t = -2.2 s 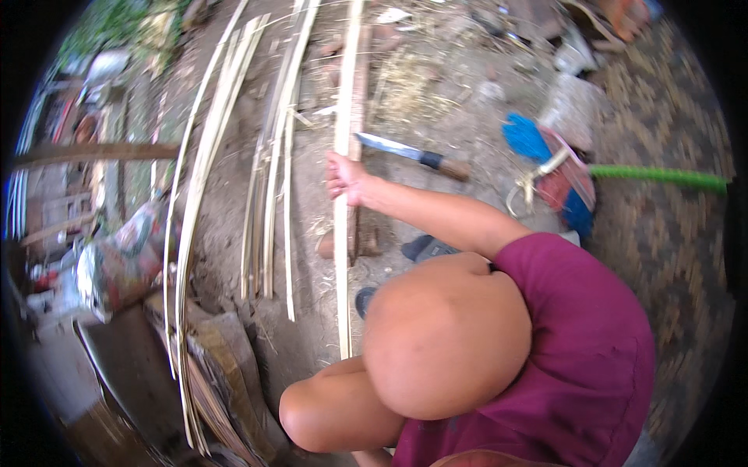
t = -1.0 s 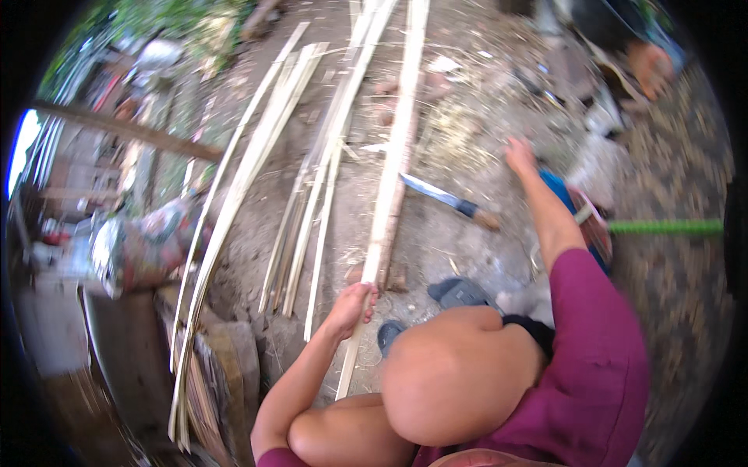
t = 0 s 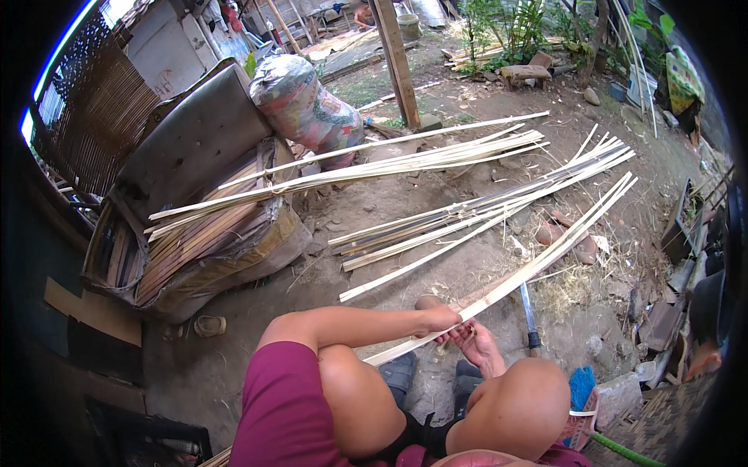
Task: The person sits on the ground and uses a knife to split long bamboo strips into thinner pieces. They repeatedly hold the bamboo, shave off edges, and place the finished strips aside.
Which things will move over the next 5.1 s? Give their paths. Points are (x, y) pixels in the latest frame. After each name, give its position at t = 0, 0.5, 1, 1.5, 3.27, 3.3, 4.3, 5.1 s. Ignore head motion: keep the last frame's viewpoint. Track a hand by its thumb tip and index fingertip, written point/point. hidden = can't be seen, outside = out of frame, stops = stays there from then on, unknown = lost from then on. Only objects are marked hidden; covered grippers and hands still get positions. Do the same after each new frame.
left hand: (462, 319)/(459, 329) (465, 317)/(461, 325) (460, 322)/(457, 327) (462, 319)/(456, 327) (472, 319)/(463, 327) stops
right hand: (471, 320)/(466, 319) (473, 330)/(474, 328) (460, 326)/(459, 319) (466, 326)/(468, 328) (475, 344)/(481, 322) (473, 346)/(479, 324) (471, 337)/(468, 344) (466, 330)/(459, 333)

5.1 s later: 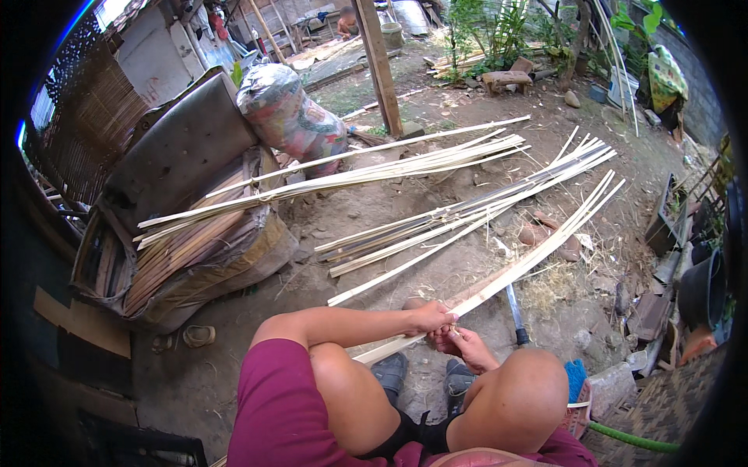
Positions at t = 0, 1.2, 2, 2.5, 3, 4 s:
bundle of pale bamboo strips: (492, 288) (490, 286) (481, 291) (480, 296) (476, 296) (470, 286)
thin bamboo tie: (452, 323) (455, 313) (455, 312) (450, 318) (445, 319) (424, 317)
left hand: (459, 316)/(451, 327) (460, 310)/(452, 323) (452, 317)/(452, 324) (445, 322)/(451, 323) (446, 322)/(453, 325) (422, 315)/(422, 323)
right hand: (449, 331)/(443, 335) (455, 329)/(454, 332) (467, 310)/(463, 309) (464, 317)/(461, 314) (453, 317)/(453, 314) (432, 327)/(430, 314)

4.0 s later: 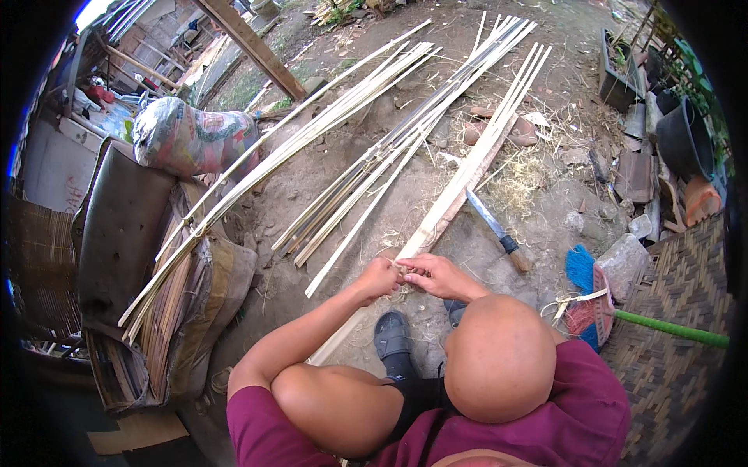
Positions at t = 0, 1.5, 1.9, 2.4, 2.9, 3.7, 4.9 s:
bundle of pale bamboo strips: (435, 216) (263, 190) (336, 197) (298, 204) (257, 174) hidden hidden
wide pale bamboo strip: hidden hidden hidden hidden hidden (388, 112) (454, 183)
narrow pale bamboo strip: hidden hidden hidden hidden hidden (388, 112) (454, 183)
thin bamboo tie: (401, 269) (214, 253) (232, 262) (254, 274) (199, 237) hidden hidden
left hand: (398, 268)/(402, 274) (325, 222)/(319, 215) (318, 231)/(305, 223) (293, 215)/(285, 210) (298, 202)/(286, 191) (317, 184)/(306, 195) (383, 269)/(385, 285)
right hand: (410, 278)/(403, 265) (506, 246)/(514, 228) (512, 245)/(518, 231) (512, 247)/(518, 233) (510, 245)/(515, 231) (509, 250)/(516, 237) (504, 250)/(511, 237)

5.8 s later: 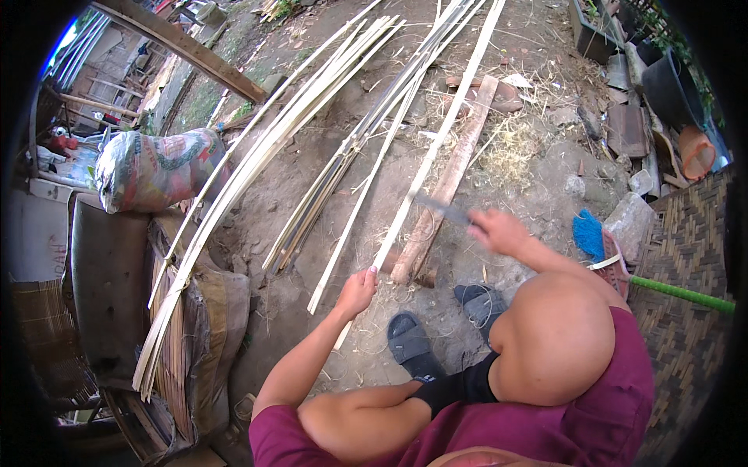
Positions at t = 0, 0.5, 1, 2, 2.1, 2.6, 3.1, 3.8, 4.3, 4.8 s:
knife with wooden handle: (456, 216) (436, 242) (489, 176) (478, 233) (479, 231) (480, 229) (481, 232) (482, 236) (437, 283) (460, 228)
wide pale bamboo strip: (430, 158) (419, 166) (432, 156) (408, 144) (408, 142) (407, 139) (406, 139) (378, 188) stops
narrow pale bamboo strip: (430, 158) (419, 166) (432, 156) (404, 147) (403, 146) (401, 142) (400, 142) (349, 110) (451, 174) (459, 162)
left hand: (373, 268)/(373, 286) (358, 279)/(359, 297) (363, 277)/(362, 294) (367, 253)/(356, 244) (364, 252)/(356, 246) (358, 250)/(351, 246) (356, 251)/(351, 248) (331, 206)/(323, 206) (424, 223)/(413, 228) (462, 170)/(459, 170)
right hand: (472, 234)/(473, 218) (471, 232)/(468, 219) (501, 197)/(504, 184) (488, 255)/(494, 235) (490, 254)/(495, 235) (490, 253)/(495, 233) (490, 254)/(495, 234) (488, 261)/(497, 240) (454, 296)/(446, 295) (470, 250)/(470, 251)

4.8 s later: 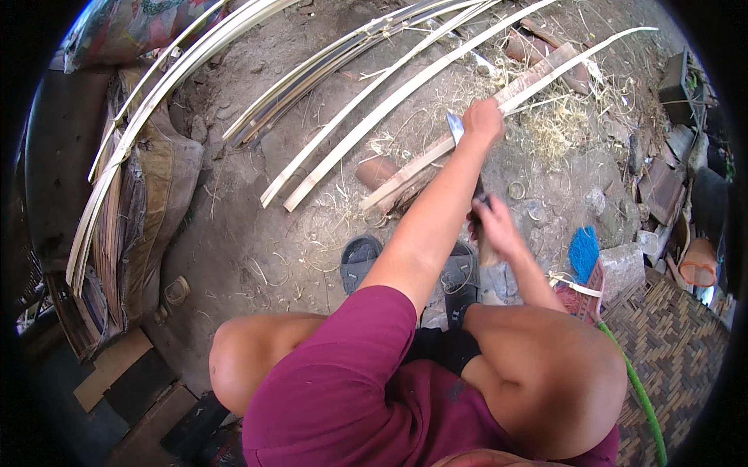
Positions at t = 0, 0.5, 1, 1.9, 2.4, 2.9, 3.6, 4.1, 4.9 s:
knife with wooden handle: (471, 175) (432, 181) (432, 182) (441, 176) (464, 167) (439, 173) (478, 176) (492, 159) (538, 137)
left hand: (499, 115)/(495, 112) (500, 115)/(495, 116) (502, 119)/(496, 119) (505, 116)/(495, 111) (502, 111)/(499, 110) (498, 108)/(493, 109) (360, 173)/(344, 171) (356, 213)/(356, 228) (344, 229)/(341, 242)
right hand: (472, 205)/(470, 204) (460, 215)/(457, 219) (453, 227)/(451, 232) (438, 240)/(436, 238) (465, 200)/(465, 201) (440, 246)/(439, 245) (487, 212)/(497, 185) (496, 184)/(501, 171) (536, 168)/(542, 163)

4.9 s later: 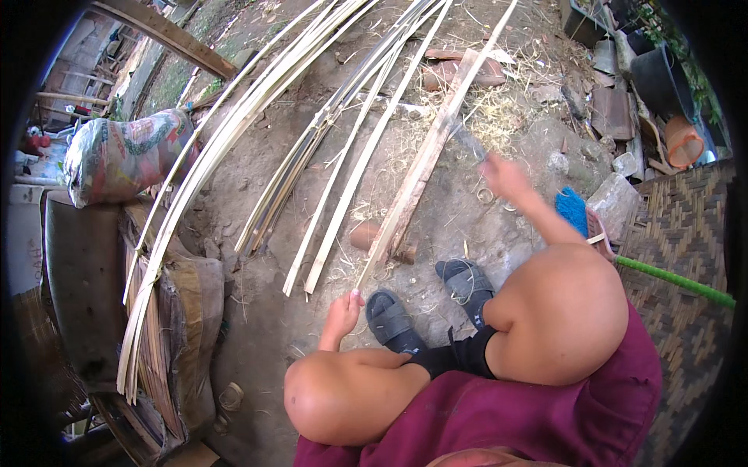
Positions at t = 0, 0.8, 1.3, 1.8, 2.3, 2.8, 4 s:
knife with wooden handle: (471, 142) (422, 214) (458, 148) (496, 126) (418, 213) (437, 191) (431, 198)
narrow pale bamboo strip: (435, 142) (414, 166) (412, 170) (419, 164) stops
left hand: (356, 292)/(359, 305) (354, 295)/(361, 314) (348, 326)/(351, 339) (358, 292)/(358, 301) (358, 291)/(363, 307) (345, 304)/(348, 318) (352, 296)/(353, 309)
right hand: (482, 168)/(487, 161) (441, 229)/(438, 210) (470, 169)/(473, 163) (490, 148)/(495, 145) (444, 212)/(441, 196) (455, 213)/(453, 197) (446, 215)/(447, 203)

